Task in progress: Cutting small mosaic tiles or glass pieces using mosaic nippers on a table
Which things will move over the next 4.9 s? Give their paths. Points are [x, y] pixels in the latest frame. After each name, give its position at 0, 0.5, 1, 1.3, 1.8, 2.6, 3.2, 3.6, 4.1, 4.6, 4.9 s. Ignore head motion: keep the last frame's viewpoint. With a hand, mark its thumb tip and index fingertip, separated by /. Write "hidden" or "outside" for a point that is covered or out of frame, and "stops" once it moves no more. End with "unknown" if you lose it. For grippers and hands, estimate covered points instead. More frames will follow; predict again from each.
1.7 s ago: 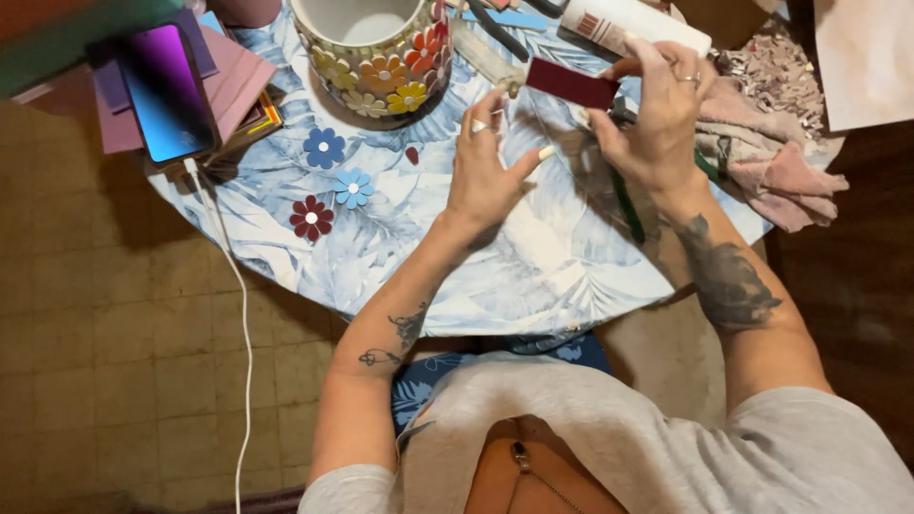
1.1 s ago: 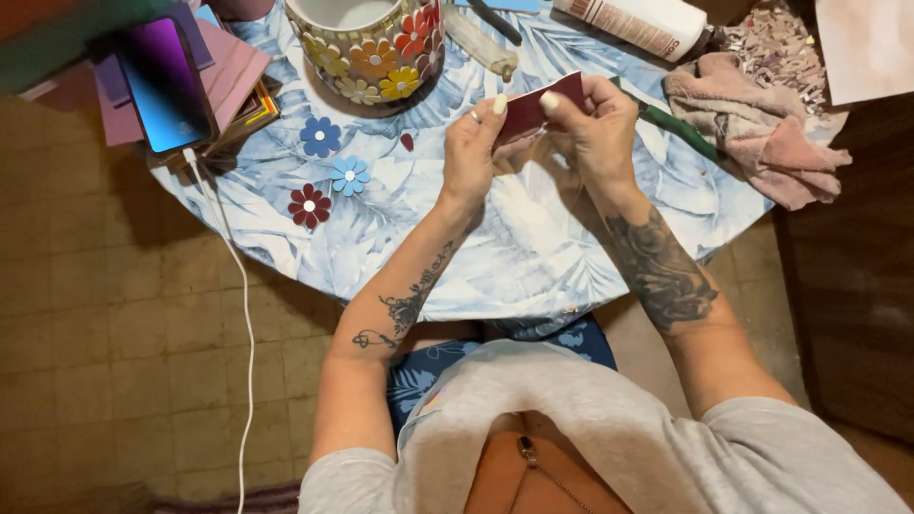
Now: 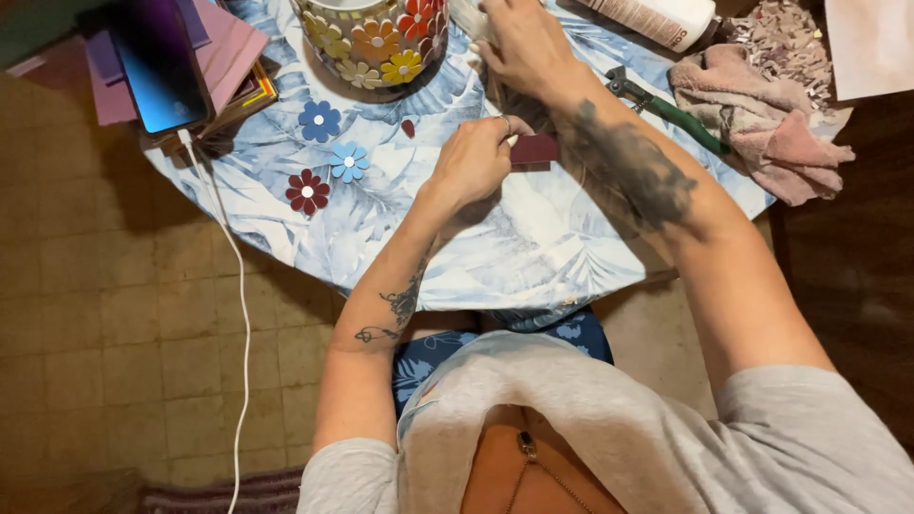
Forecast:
dark red glass strip: [526, 148] [533, 174] [542, 195] [539, 177] [526, 183] stops
clear-handled glass cutter: [468, 20] [512, 15] [613, 121] [643, 133] [608, 188] [576, 195] [569, 195] [563, 195] [555, 194] [545, 196] [563, 182]
left hand: [497, 147]/[531, 138] [513, 159]/[533, 164] [536, 176]/[560, 172] [550, 224]/[540, 121] [540, 229]/[533, 138] [545, 262]/[512, 186] [551, 261]/[513, 191] [555, 264]/[513, 195] [556, 267]/[513, 193] [555, 264]/[514, 190] [554, 263]/[514, 180]
right hand: [483, 44]/[486, 9] [525, 38]/[532, 19] [627, 123]/[603, 117] [638, 123]/[611, 122] [599, 202]/[595, 185] [577, 213]/[590, 198] [573, 214]/[590, 201] [570, 217]/[587, 198] [562, 215]/[578, 199] [552, 212]/[565, 196] [576, 193]/[585, 181]

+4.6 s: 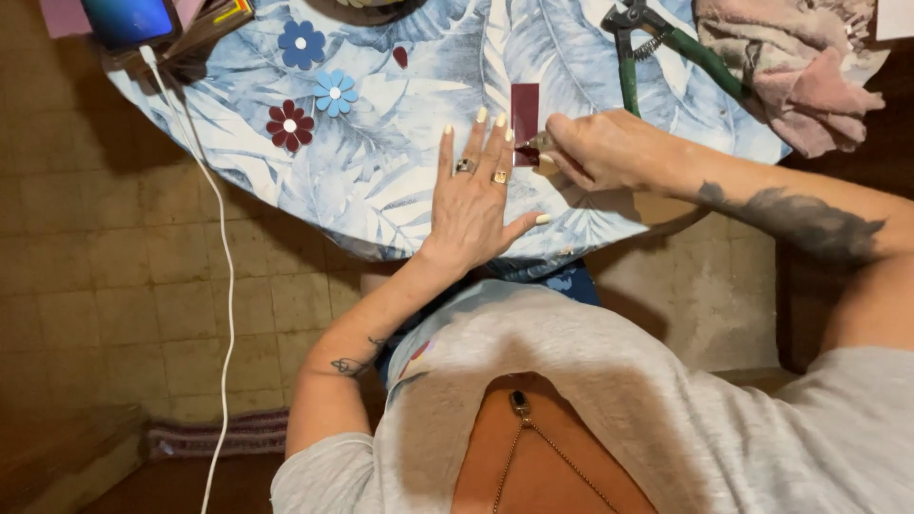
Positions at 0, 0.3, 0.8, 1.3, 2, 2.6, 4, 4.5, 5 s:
dark red glass strip: [524, 124] [524, 124] [524, 124] [524, 124] [524, 124] [524, 124] [524, 110] [519, 92] [480, 101]
clear-handled glass cutter: [544, 141] [568, 128] [573, 128] [571, 127] [545, 122] hidden [575, 55] [573, 40] [571, 25]
left hand: [551, 217]/[511, 135] [550, 215]/[512, 124] [553, 212]/[512, 121] [551, 214]/[510, 123] [554, 211]/[511, 118] [550, 176]/[521, 107] [546, 136]/[500, 101] [525, 142]/[498, 106] [480, 126]/[478, 118]
right hand: [551, 160]/[566, 143] [578, 140]/[589, 127] [578, 144]/[590, 131] [579, 145]/[594, 132] [554, 142]/[574, 130] unknown

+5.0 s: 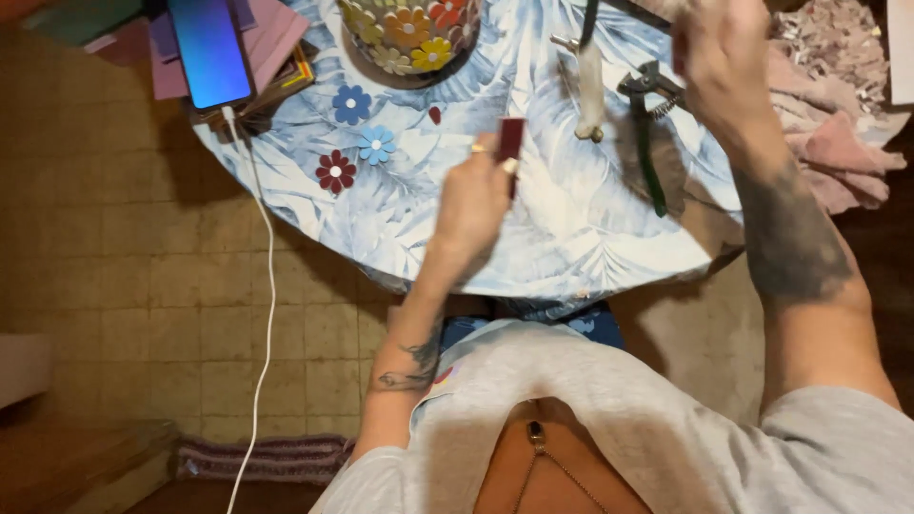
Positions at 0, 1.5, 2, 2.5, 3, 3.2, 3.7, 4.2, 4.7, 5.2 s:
dark red glass strip: [510, 150] [520, 148] [531, 154] [533, 157] [539, 162] [538, 165] [532, 164] [548, 175] stops
black-handled breaking pliers: hidden [590, 174] [591, 183] [590, 186] [590, 193] [591, 197] [593, 193] [606, 198] [631, 244] [625, 203]
left hand: [509, 172]/[507, 165] [504, 172]/[500, 139] [513, 179]/[511, 147] [512, 181]/[512, 147] [512, 185]/[513, 155] [519, 189]/[519, 157] [515, 182]/[513, 152] [515, 200]/[505, 159] [506, 195]/[496, 163] [523, 211]/[501, 184]

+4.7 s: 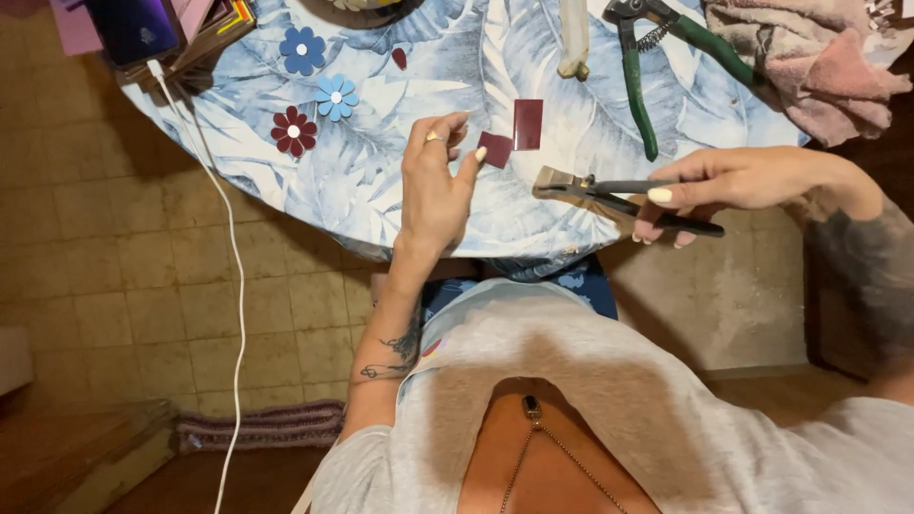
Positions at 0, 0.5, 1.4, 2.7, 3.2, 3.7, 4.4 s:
black-handled breaking pliers: [617, 197] [610, 152] [590, 167] [583, 172] [582, 170] [588, 182] [641, 92]
small dark red glass piece: [494, 150] [491, 153] [515, 163] [514, 168] [514, 163] [502, 169] hidden
left hand: [480, 151]/[467, 115] [501, 168]/[474, 139] [513, 186]/[498, 143] [508, 192]/[494, 156] [503, 182]/[495, 143] [499, 183]/[488, 140] [535, 149]/[511, 108]
right hand: [658, 203]/[637, 234] [652, 191]/[617, 199] [638, 195]/[610, 191] [643, 196]/[644, 189] [634, 190]/[638, 186] [626, 214]/[637, 220] [637, 155]/[610, 138]

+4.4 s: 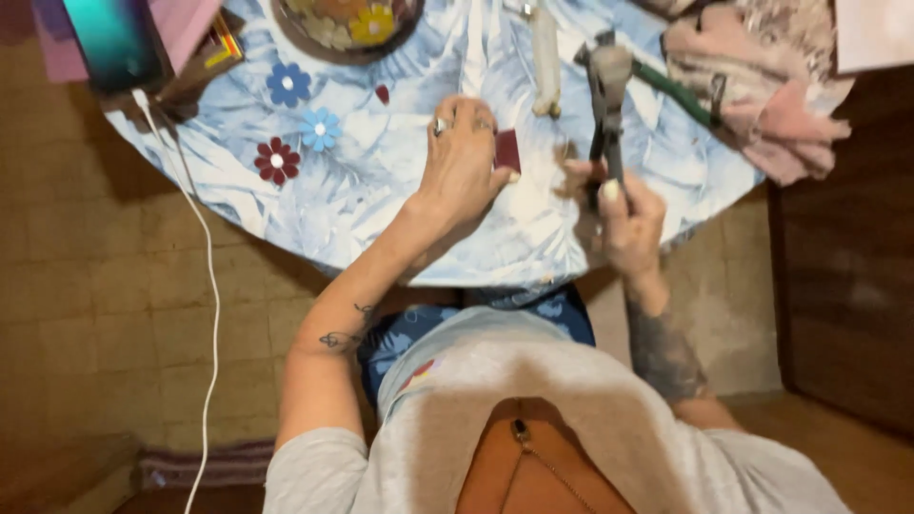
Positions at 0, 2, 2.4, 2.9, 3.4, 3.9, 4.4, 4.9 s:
dark red glass strip: [506, 151] hidden hidden hidden hidden hidden outside outside
black-handled breaking pliers: [610, 126] hidden hidden hidden hidden outside stops
green-handled mosaic nippers: [643, 79] [643, 79] [609, 85] [607, 147] [583, 136] outside [548, 13] [527, 31]
small dark red glass piece: hidden [448, 188] [448, 188] [455, 194] [473, 123] [496, 28] [467, 20] [465, 29]
left hand: [514, 176]/[490, 137] [439, 207]/[430, 172] [442, 201]/[448, 174] [444, 201]/[452, 184] [453, 186]/[461, 181] [483, 44]/[492, 44] [463, 32]/[444, 18] [457, 35]/[459, 12]
right hand: [607, 184]/[583, 167] [580, 2]/outside [598, 118]/[616, 118] [629, 171]/[657, 183] [577, 180]/[566, 135] [586, 6]/outside [592, 56]/[593, 50] [556, 58]/[574, 35]

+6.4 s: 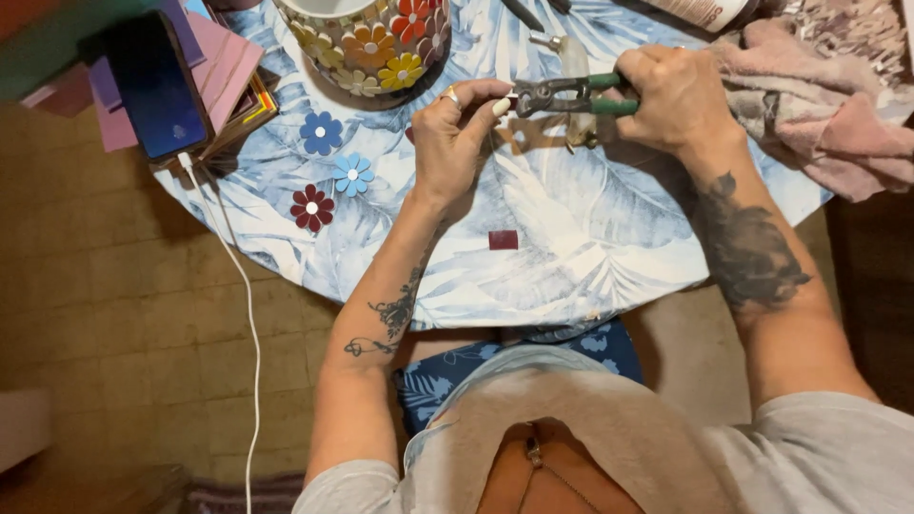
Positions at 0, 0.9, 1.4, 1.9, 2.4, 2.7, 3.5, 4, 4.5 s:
green-handled mosaic nippers: [574, 94] [613, 47] [625, 44] [606, 52] [589, 78] [577, 96] stops
small dark red glass piece: [503, 240] [512, 235] [510, 185] [507, 119] [501, 100] [505, 104] stops
small dark red glass piece: [508, 101] [497, 159] stops
left hand: [500, 102]/[506, 89] [500, 229]/[507, 229] [501, 215]/[504, 238] [497, 102]/[482, 106] [495, 107]/[488, 84] [504, 104]/[494, 94] [510, 106]/[504, 103] stops
right hand: [622, 99]/[639, 87] [650, 80]/[666, 48] [642, 92]/[651, 51] [632, 88]/[638, 50] [629, 96]/[631, 68] [618, 110]/[618, 75] [619, 105]/[631, 83] [622, 96]/[643, 95] [617, 111]/[617, 85]

